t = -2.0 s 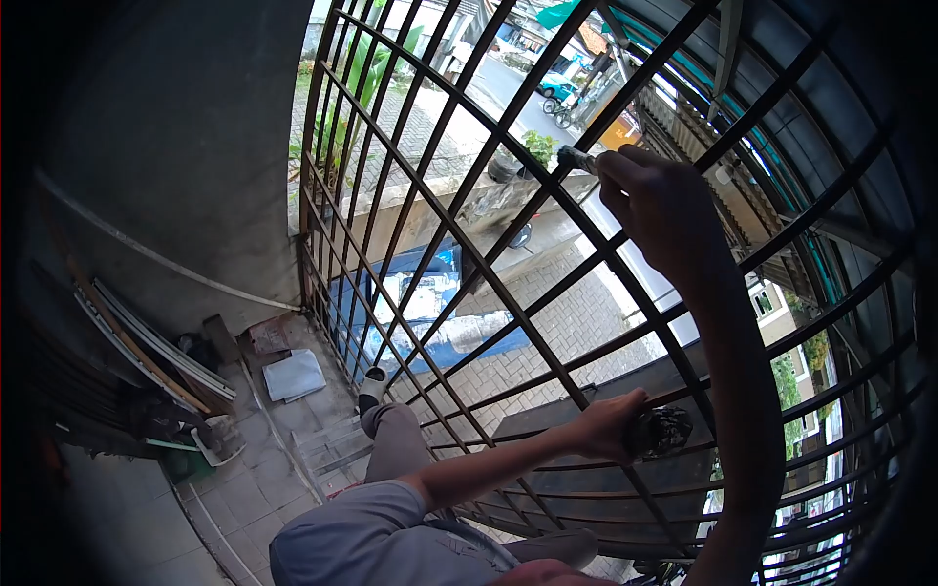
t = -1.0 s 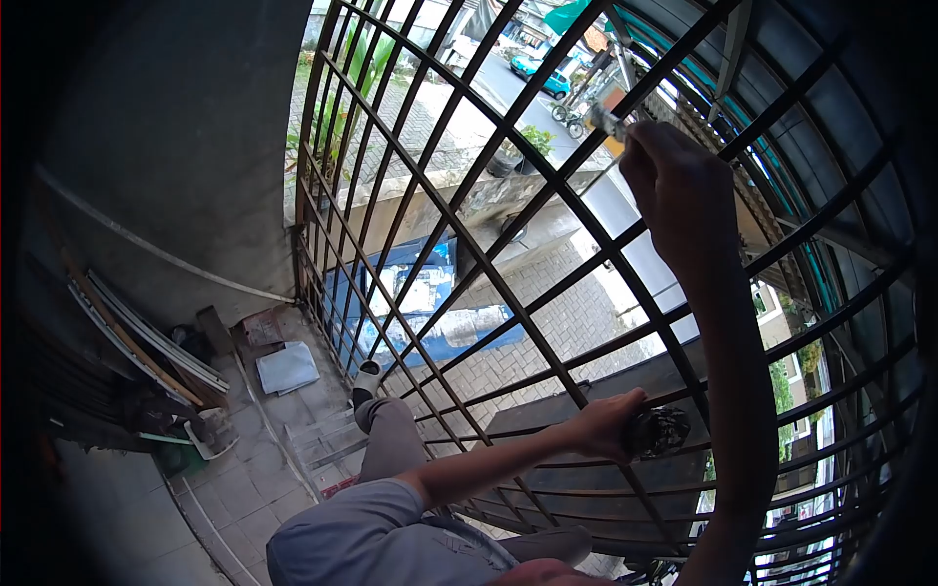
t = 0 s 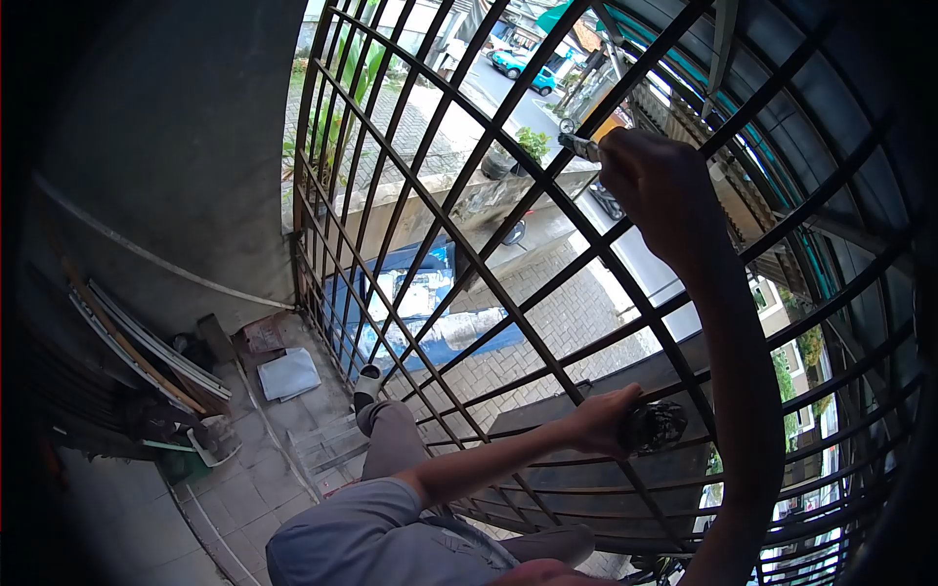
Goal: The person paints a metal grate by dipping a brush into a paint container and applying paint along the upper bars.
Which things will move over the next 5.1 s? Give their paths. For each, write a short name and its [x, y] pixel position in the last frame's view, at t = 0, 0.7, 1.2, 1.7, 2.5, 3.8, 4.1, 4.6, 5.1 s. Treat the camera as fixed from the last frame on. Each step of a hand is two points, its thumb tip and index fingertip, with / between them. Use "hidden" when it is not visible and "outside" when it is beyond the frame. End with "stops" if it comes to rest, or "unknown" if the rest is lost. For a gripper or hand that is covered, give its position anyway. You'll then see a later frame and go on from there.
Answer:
small paintbrush: [586, 149] [571, 174] [583, 149] [570, 169] [621, 106] [585, 170] [583, 174] [588, 185] [601, 160]
right hand: [608, 160]/[618, 162] [587, 190]/[593, 186] [606, 172]/[612, 169] [587, 189]/[593, 186] [630, 144]/[639, 141] [602, 194]/[608, 189] [603, 198]/[610, 194] [598, 196]/[612, 200] [605, 172]/[623, 177]

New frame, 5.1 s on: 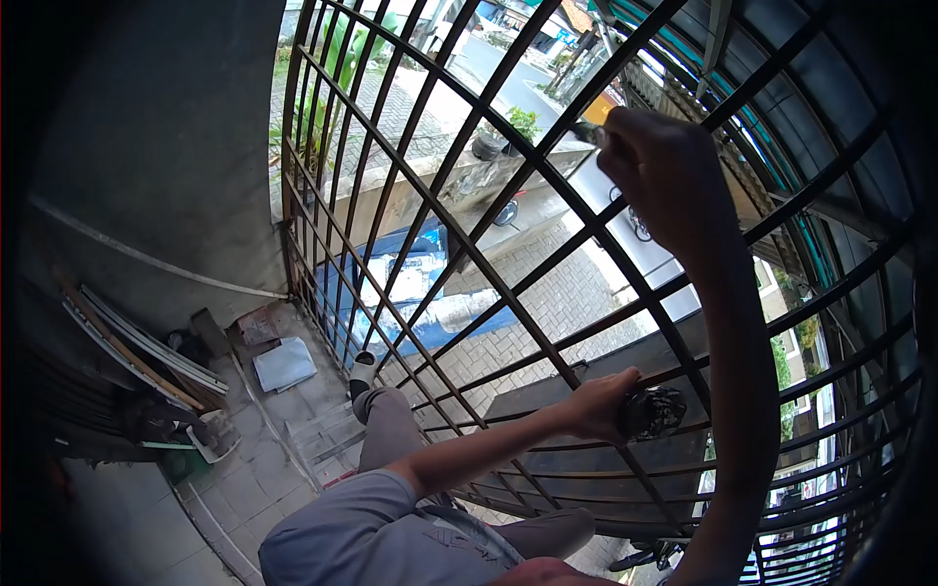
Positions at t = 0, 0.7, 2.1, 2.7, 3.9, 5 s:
small paintbrush: [595, 136] [563, 126] [593, 141] [731, 361] [511, 502] [499, 475]
cup of black paint: [652, 412] [653, 412] [652, 415] [645, 414] [638, 404] [628, 400]
right hand: [600, 149]/[619, 154] [595, 138]/[604, 135] [615, 166]/[620, 159] [771, 436]/[773, 407] [539, 506]/[532, 500] [519, 490]/[510, 486]

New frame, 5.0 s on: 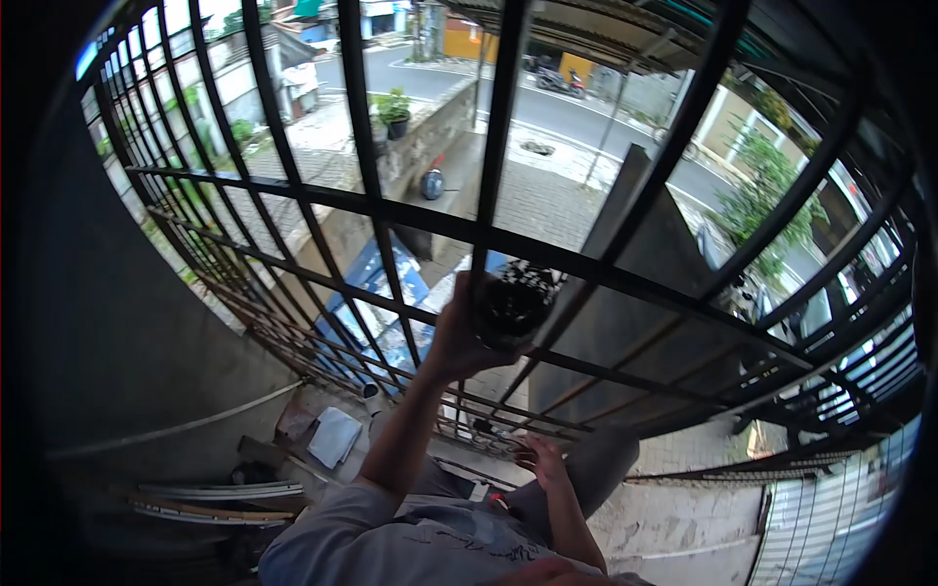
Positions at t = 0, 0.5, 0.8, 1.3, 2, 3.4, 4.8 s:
cup of black paint: [514, 303] [505, 302] [506, 302] [504, 302] [504, 301] [493, 301] [487, 297]
left hand: [527, 346]/[488, 282] [526, 346]/[490, 279] [527, 346]/[491, 279] [525, 348]/[492, 279] [525, 346]/[492, 281] [505, 337]/[501, 283] [505, 343]/[465, 256]
right hand: [530, 438]/[521, 438] [526, 436]/[516, 437] [525, 435]/[515, 436] [522, 437]/[513, 437] [519, 437]/[511, 438] [513, 438]/[508, 438] [511, 437]/[505, 433]

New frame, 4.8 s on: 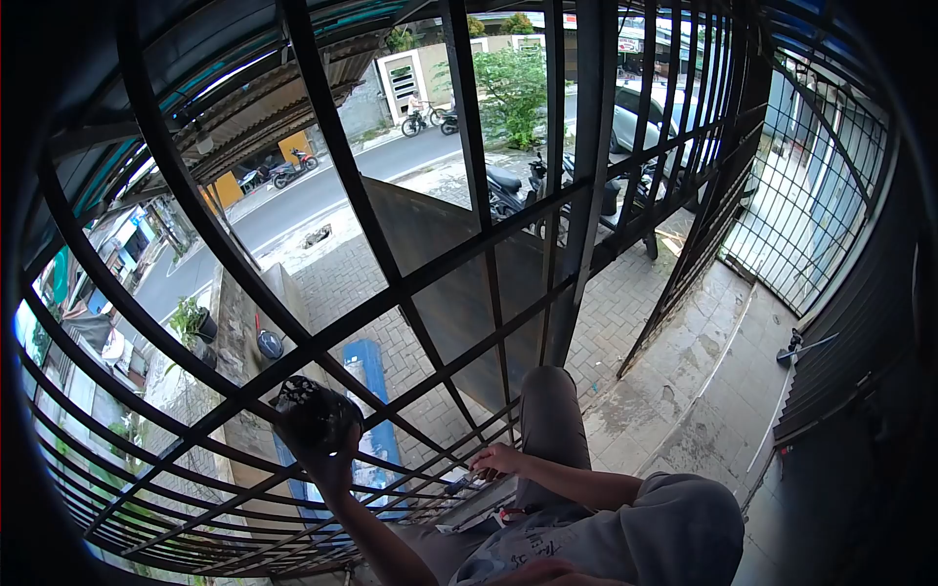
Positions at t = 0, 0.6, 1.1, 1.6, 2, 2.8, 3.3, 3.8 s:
left hand: [357, 430]/[278, 404] [352, 428]/[299, 407] [351, 428]/[294, 406] [355, 427]/[294, 401] [353, 427]/[293, 403] [358, 428]/[284, 400] [357, 428]/[285, 399] [351, 426]/[297, 405]

